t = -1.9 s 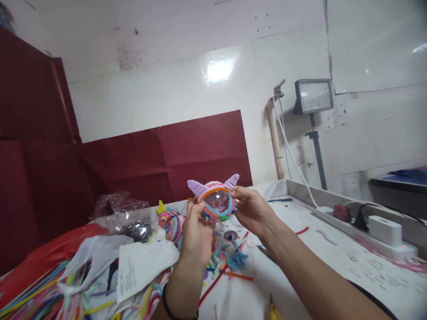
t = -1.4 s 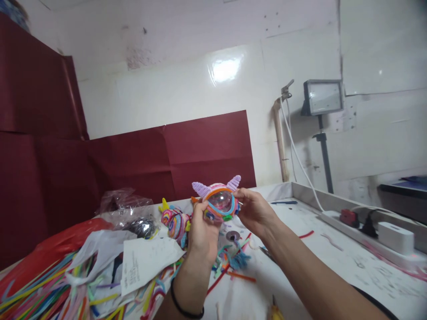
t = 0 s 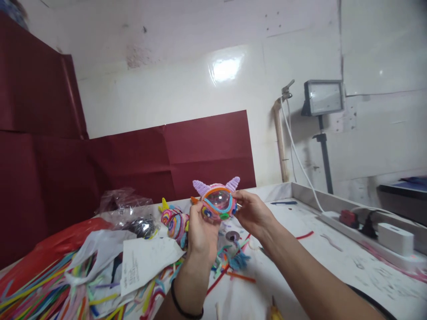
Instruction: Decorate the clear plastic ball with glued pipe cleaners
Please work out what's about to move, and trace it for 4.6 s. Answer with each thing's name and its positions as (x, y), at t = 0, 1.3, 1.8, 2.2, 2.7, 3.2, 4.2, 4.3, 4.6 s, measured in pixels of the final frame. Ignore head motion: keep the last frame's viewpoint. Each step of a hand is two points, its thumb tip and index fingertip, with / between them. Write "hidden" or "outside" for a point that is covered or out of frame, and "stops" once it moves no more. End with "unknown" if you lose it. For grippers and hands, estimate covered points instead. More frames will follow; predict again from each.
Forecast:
clear plastic ball decorated with pipe cleaners and purple ears: (218, 202) (216, 204) (216, 204) (216, 205) (215, 205) (214, 206) (212, 208) stops
right hand: (229, 192)/(233, 195) (229, 199)/(231, 197) (229, 199)/(233, 198) (228, 200)/(233, 199) (228, 189)/(223, 189) (227, 201)/(230, 201) (220, 208)/(226, 199) stops

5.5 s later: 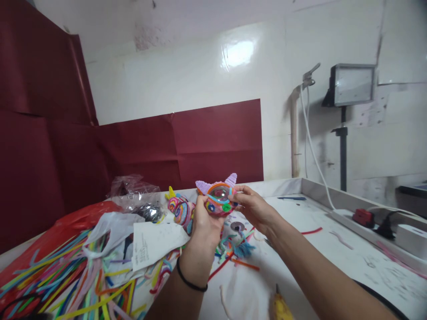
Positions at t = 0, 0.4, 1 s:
left hand: (212, 197)/(215, 192) (209, 196)/(214, 191) (224, 193)/(218, 191)

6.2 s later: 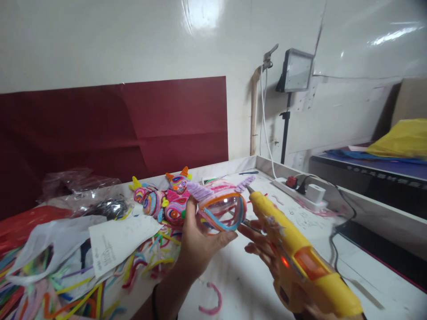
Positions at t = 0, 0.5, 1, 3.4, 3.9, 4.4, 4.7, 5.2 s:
clear plastic ball decorated with pipe cleaners and purple ears: (222, 207) (214, 202) (217, 202) (220, 207) (221, 209) (216, 205) (219, 214) (220, 243)
yellow hot glue gun: (297, 258) (291, 266) (274, 277) (266, 274) (262, 281) (258, 286) (263, 291) (266, 310)
left hand: (240, 229)/(204, 191) (218, 209)/(200, 192) (223, 209)/(205, 196) (219, 210)/(199, 199) (221, 211)/(203, 198) (218, 208)/(203, 197) (222, 217)/(207, 204) (226, 249)/(206, 225)
right hand: (256, 281)/(248, 237) (300, 287)/(260, 264) (278, 308)/(257, 278) (280, 302)/(263, 267) unknown

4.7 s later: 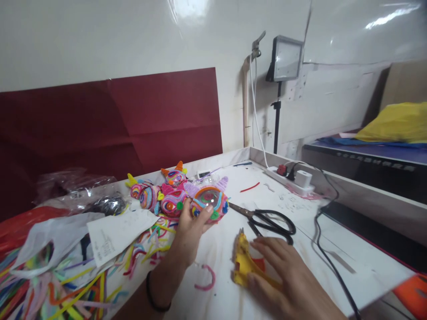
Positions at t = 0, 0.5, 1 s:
clear plastic ball decorated with pipe cleaners and purple ears: (209, 202) (210, 227) (204, 226)
yellow hot glue gun: (248, 265) (249, 280) (249, 280)
left hand: (211, 204)/(198, 194) (214, 232)/(198, 214) (203, 232)/(194, 217)
right hand: (251, 267)/(247, 246) (222, 237)/(230, 222) (215, 232)/(222, 220)

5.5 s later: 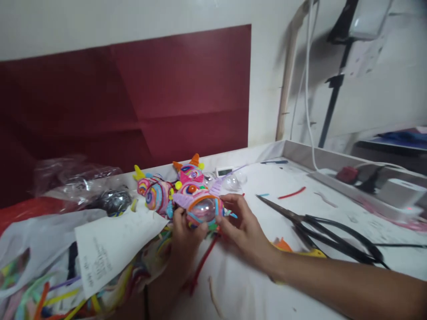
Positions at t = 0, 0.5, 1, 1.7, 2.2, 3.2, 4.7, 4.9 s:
clear plastic ball decorated with pipe cleaners and purple ears: (202, 210) (200, 205) (172, 200) (171, 196) (164, 188) (196, 211) (207, 224) (207, 224)
bunch of colorful pipe cleaner scraps: (208, 242) (208, 242) (193, 244) (190, 211) (166, 217) stops
left hand: (204, 220)/(190, 210) (202, 217)/(188, 199) (172, 215)/(162, 204) (168, 206)/(162, 194) (162, 199)/(157, 191) (191, 220)/(181, 205) (204, 234)/(193, 216) (203, 234)/(194, 217)
right hand: (216, 215)/(221, 203) (213, 212)/(221, 198) (204, 263)/(196, 249) (181, 239)/(169, 232) (183, 278)/(176, 267) (213, 213)/(209, 204) (218, 244)/(223, 215) (218, 245)/(225, 215)

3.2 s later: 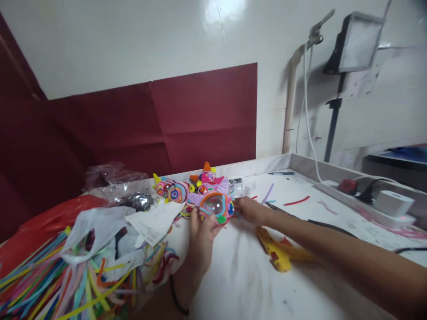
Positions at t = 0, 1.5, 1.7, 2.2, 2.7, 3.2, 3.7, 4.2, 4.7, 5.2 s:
clear plastic ball decorated with pipe cleaners and purple ears: (215, 207) (223, 219) (223, 220) (223, 222) (223, 223) (223, 222) (222, 221) (224, 223) (225, 224) (225, 230)
left hand: (212, 213)/(203, 203) (221, 225)/(211, 213) (220, 226)/(211, 215) (221, 228)/(211, 216) (221, 230)/(212, 217) (221, 230)/(210, 218) (220, 229)/(210, 218) (223, 230)/(214, 219) stops
right hand: (226, 213)/(223, 206) (232, 234)/(236, 213) (233, 235)/(237, 213) (233, 237)/(238, 215) (234, 239)/(238, 216) (233, 241)/(237, 215) (232, 241)/(236, 213) (233, 240)/(236, 214) (233, 238)/(236, 216) (232, 243)/(234, 219)

